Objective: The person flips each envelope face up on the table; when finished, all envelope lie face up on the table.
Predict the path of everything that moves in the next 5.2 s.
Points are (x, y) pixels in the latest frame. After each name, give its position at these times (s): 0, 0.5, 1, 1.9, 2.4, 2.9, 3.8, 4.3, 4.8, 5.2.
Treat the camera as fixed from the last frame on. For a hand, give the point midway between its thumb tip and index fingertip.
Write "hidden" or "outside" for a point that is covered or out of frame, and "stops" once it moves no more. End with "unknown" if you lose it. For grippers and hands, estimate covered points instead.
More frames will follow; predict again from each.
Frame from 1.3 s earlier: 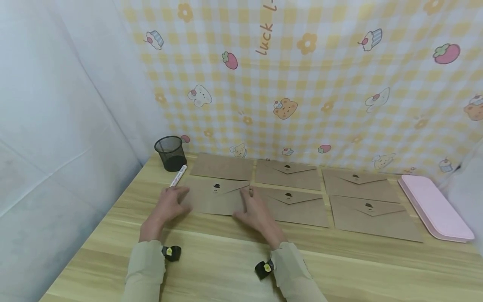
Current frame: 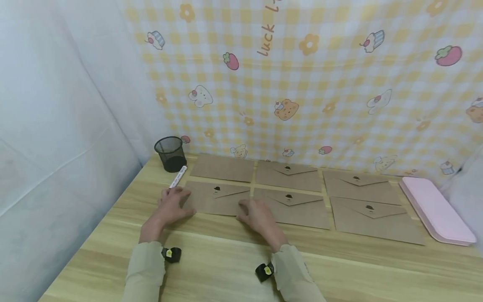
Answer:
brown paper envelope: (223, 168) (223, 168) (223, 168) (223, 168) (224, 168) (222, 165) (223, 158) stops
left hand: (188, 202) (189, 200) (181, 183) (195, 171) (197, 174) (198, 169) (194, 159) (191, 153) stops
right hand: (235, 211) (236, 211) (248, 196) (241, 178) (242, 181) (245, 169) (250, 161) (249, 158) (247, 156) (245, 164)

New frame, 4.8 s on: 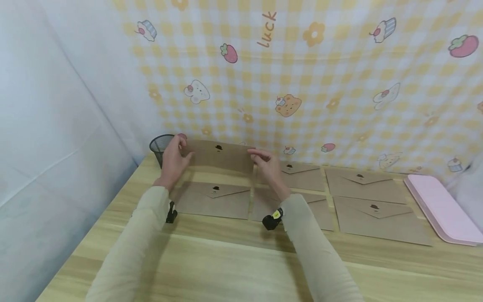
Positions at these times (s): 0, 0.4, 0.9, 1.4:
brown paper envelope: (219, 157) (220, 158) (222, 159) (226, 167)
left hand: (185, 150) (185, 150) (191, 162) (195, 165)
right hand: (247, 155) (244, 164) (250, 162) (246, 168)

